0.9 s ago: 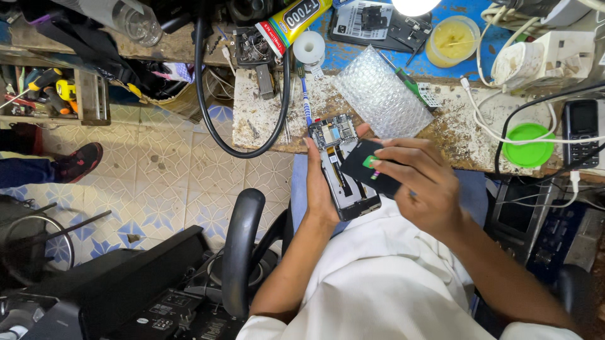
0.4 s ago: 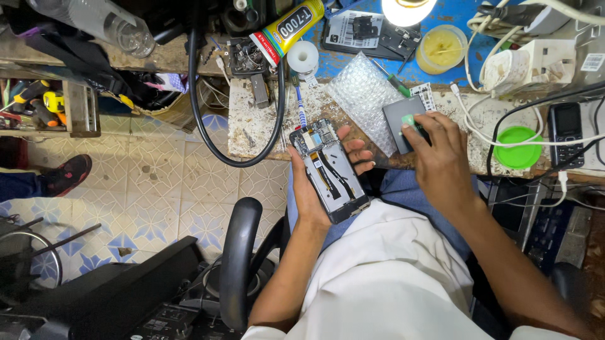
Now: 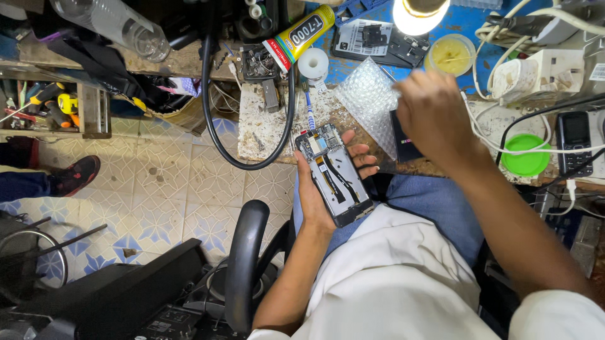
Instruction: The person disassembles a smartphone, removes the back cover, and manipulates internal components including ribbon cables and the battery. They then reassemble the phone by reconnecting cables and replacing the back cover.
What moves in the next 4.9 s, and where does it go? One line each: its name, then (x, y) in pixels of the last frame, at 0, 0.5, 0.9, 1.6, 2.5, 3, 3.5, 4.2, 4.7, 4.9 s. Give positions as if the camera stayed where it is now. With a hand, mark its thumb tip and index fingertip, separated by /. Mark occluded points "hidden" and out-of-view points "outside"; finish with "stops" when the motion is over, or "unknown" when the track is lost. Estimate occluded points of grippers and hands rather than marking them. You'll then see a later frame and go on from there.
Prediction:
opened smartphone body: (334, 175) (333, 175) (330, 175) (336, 177) (336, 172) (341, 135) (354, 96) (354, 100) (343, 99) (342, 99)
silver battery with white barcode label: (362, 38) (362, 38) (362, 38) (352, 35) (348, 38) (347, 38) (350, 34) (375, 11) (365, 42) (364, 41)
left hand: (293, 158)/(354, 137) (297, 156)/(353, 139) (296, 157)/(350, 138) (302, 156)/(355, 140) (304, 156)/(355, 136) (309, 121)/(357, 98) (324, 76)/(369, 64) (324, 80)/(368, 66) (307, 85)/(358, 61) (307, 87)/(360, 59)
right hand: (403, 102)/(397, 99) (377, 53)/(377, 24) (407, 24)/outside (387, 39)/(380, 32) (378, 55)/(366, 47) (371, 46)/(362, 47) (373, 35)/(371, 35) (389, 14)/(384, 8) (383, 39)/(390, 27) (382, 41)/(381, 43)

